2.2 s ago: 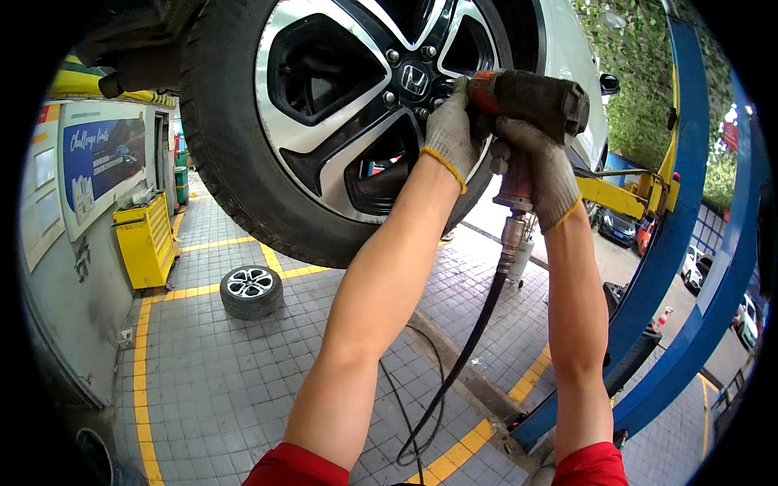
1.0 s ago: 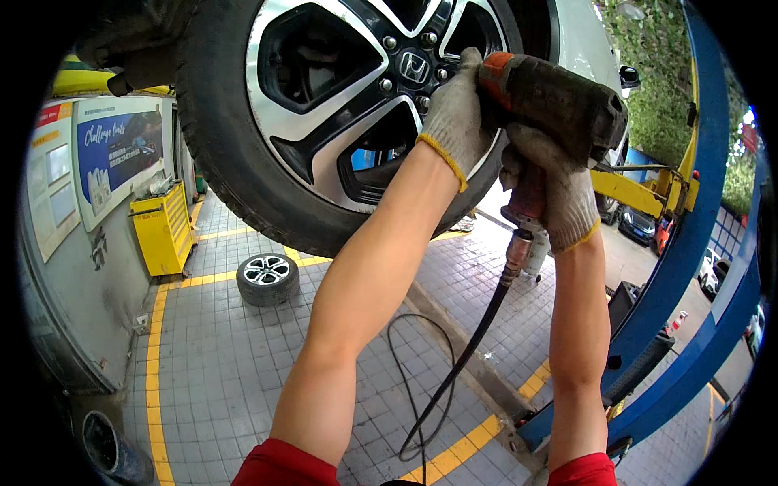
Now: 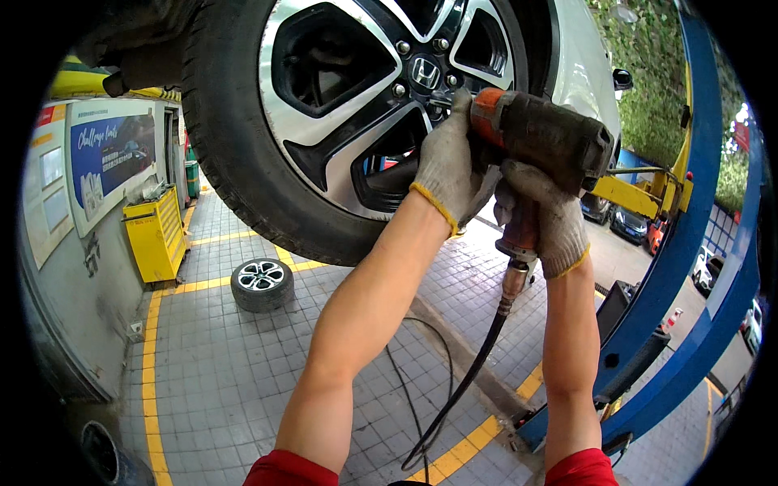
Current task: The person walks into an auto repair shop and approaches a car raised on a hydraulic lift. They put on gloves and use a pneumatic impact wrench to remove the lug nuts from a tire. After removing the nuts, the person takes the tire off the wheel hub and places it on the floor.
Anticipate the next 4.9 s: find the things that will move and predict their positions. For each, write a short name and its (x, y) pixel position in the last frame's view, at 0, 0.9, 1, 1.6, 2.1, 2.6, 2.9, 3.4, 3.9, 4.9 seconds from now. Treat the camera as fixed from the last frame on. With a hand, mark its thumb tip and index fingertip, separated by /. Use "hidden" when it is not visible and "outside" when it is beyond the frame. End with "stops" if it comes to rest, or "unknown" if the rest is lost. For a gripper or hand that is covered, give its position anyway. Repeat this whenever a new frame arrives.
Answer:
orange and black pneumatic impact wrench: (537, 139) (585, 361) (615, 371) (588, 450) outside outside (551, 475) (595, 452) (574, 451) (567, 155)
metal wrench socket: (445, 103) (535, 270) (541, 281) (518, 415) hidden hidden hidden (572, 409) hidden hidden
metal wrench socket: hidden hidden hidden (522, 442) (522, 442) (512, 449) (543, 445) (585, 407) (568, 405) (464, 80)
left hand: (453, 92)/(496, 102) (537, 258)/(548, 258) (543, 272)/(549, 269) (529, 408)/(525, 413) (514, 443)/(515, 439) (508, 451)/(505, 447) (540, 441)/(536, 447) (586, 393)/(576, 409) (569, 385)/(555, 404) (470, 75)/(495, 107)
right hand: (509, 172)/(504, 162) (578, 374)/(574, 349) (602, 383)/(604, 355) (587, 458)/(601, 445) outside (513, 485)/outside (549, 470)/(552, 481) (599, 441)/(587, 435) (569, 452)/(563, 436) (541, 201)/(522, 181)

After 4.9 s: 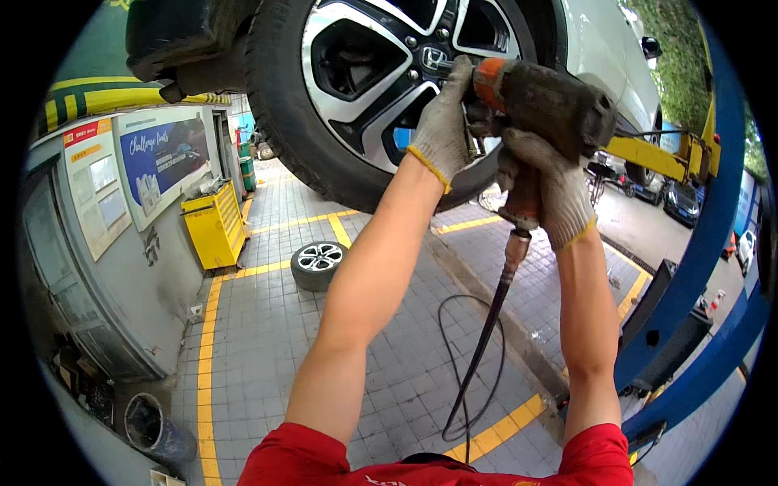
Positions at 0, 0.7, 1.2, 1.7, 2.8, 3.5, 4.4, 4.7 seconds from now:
orange and black pneumatic impact wrench: (540, 107) (479, 37) (481, 36) (560, 91) (531, 235) (507, 266) (560, 217) (522, 127)
metal wrench socket: hidden hidden hidden hidden hidden (487, 194) (489, 135) (447, 94)
metal wrench socket: (445, 64) hidden hidden (457, 52) (471, 116) (470, 141) (423, 131) (433, 131)
left hand: (456, 59)/(485, 80) (416, 20)/(459, 19) (419, 17)/(454, 15) (468, 39)/(495, 53) (496, 114)/(498, 135) (495, 135)/(496, 157) (454, 130)/(453, 138) (442, 114)/(464, 130)
right hand: (512, 139)/(504, 130) (452, 67)/(454, 66) (458, 67)/(458, 65) (530, 125)/(524, 117) (525, 259)/(538, 184) (511, 270)/(518, 212) (516, 245)/(520, 219) (493, 160)/(492, 153)

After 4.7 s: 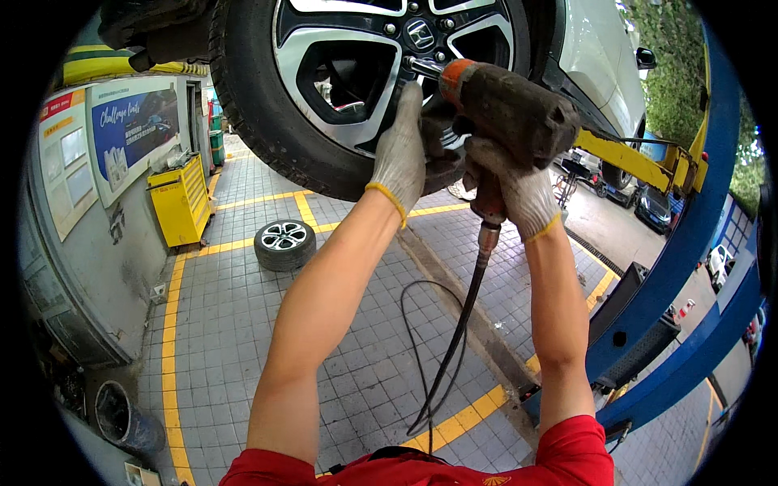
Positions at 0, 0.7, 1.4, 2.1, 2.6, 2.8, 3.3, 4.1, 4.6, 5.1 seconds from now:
orange and black pneumatic impact wrench: (508, 113) (484, 83) (532, 70) (521, 34) (521, 36) (516, 30) (533, 76) (515, 68) (494, 74) (486, 73)
metal wrench socket: (425, 68) hidden hidden hidden (443, 26) (440, 21) (445, 57) (422, 59) (407, 61) hidden
metal wrench socket: (404, 109) (429, 111) (470, 94) (487, 77) (480, 69) (478, 65) (484, 105) (474, 101) (442, 108) (449, 108)
left hand: (416, 91)/(440, 111) (410, 50)/(446, 70) (456, 29)/(486, 53) (456, 10)/(489, 26) (458, 10)/(492, 23) (453, 5)/(487, 18) (462, 42)/(495, 60) (448, 40)/(486, 53) (414, 45)/(454, 54) (412, 42)/(459, 55)
right hand: (471, 147)/(470, 139) (453, 115)/(456, 111) (503, 96)/(500, 91) (495, 49)/(492, 45) (500, 52)/(498, 45) (504, 48)/(503, 47) (512, 99)/(508, 93) (493, 94)/(491, 95) (466, 104)/(469, 98) (460, 105)/(464, 105)

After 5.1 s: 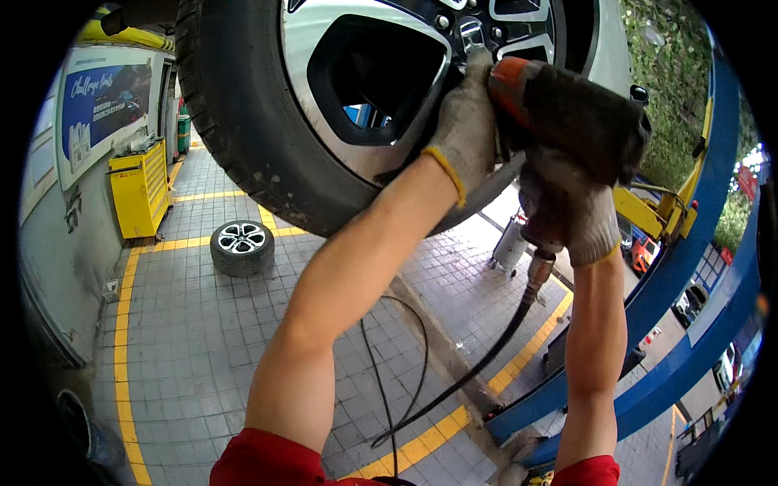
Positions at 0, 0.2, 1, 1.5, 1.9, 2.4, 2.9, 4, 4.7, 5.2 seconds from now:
orange and black pneumatic impact wrench: (566, 119) (602, 116) (569, 61) (629, 89) (595, 78) (654, 143) (673, 222) (650, 117) (593, 65) (618, 215)
metal wrench socket: hidden hidden hidden hidden hidden (548, 42) hidden (510, 70) (509, 64) hidden
metal wrench socket: (500, 146) (520, 137) (503, 99) (562, 107) (535, 101) (567, 123) (580, 105) (564, 30) hidden hidden
left hand: (474, 50)/(524, 83) (492, 30)/(543, 64) outside/(512, 19) (547, 23)/(573, 49) (521, 24)/(546, 46) (568, 33)/(585, 69) (549, 14)/(575, 47) (525, 70)/(532, 88) outside/(547, 2) unknown
right hand: (540, 156)/(531, 151) (572, 151)/(559, 145) (549, 92)/(538, 91) (615, 104)/(599, 93) (581, 89)/(569, 79) (643, 169)/(625, 152) (645, 255)/(633, 232) (631, 144)/(608, 130) (577, 64)/(562, 62) (582, 103)/(570, 92)

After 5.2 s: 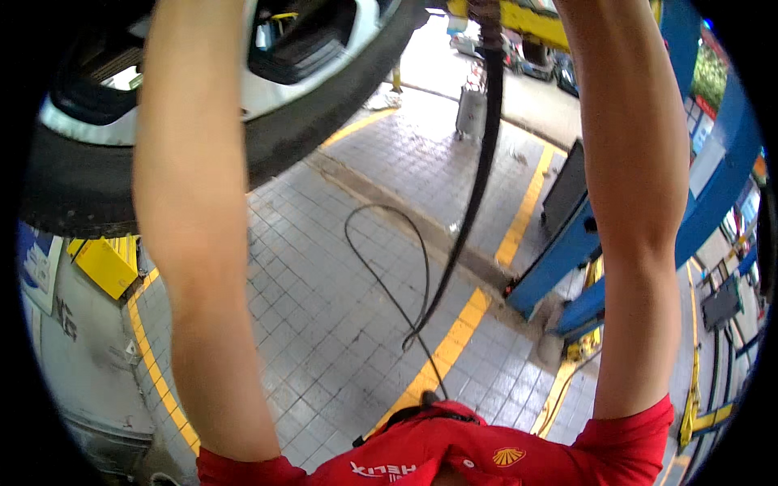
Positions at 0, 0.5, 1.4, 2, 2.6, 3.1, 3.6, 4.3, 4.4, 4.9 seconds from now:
orange and black pneumatic impact wrench: (582, 32) (602, 181) (510, 316) (484, 300) (512, 256) (522, 208) (536, 201) (547, 157) (553, 155) (577, 118)
metal wrench socket: hidden hidden (332, 295) (437, 179) hidden hidden (535, 130) (582, 135) (590, 137) (589, 135)
metal wrench socket: hidden hidden (333, 278) (444, 172) (519, 152) (588, 140) hidden hidden hidden hidden
right hand: outside (602, 145)/(589, 112) (505, 321)/(519, 308) (476, 295)/(475, 299) (502, 248)/(502, 253) (518, 200)/(518, 210) (531, 195)/(536, 204) (545, 152)/(548, 160) (550, 150)/(554, 158) (577, 114)/(575, 121)

